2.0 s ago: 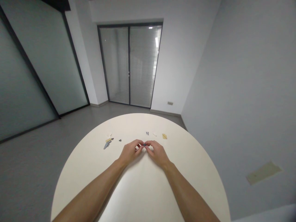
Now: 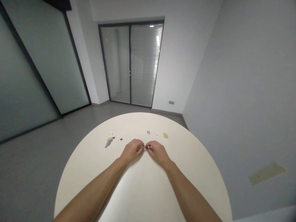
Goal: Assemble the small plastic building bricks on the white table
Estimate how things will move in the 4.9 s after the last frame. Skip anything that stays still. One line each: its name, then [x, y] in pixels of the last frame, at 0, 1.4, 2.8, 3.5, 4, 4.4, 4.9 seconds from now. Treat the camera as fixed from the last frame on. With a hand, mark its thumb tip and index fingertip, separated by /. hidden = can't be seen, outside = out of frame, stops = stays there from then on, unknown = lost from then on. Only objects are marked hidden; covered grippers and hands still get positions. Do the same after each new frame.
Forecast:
small dark gray brick assembly: [146, 147] [145, 146] [145, 132] stops
left hand: [142, 147]/[144, 147] [142, 147]/[143, 148] [141, 147]/[143, 146] [125, 142]/[126, 136] [123, 138]/[117, 136] [124, 138]/[123, 137] [140, 147]/[144, 147]
right hand: [149, 149]/[146, 148] [148, 153]/[144, 146] [145, 141]/[147, 134] [150, 147]/[149, 141] stops

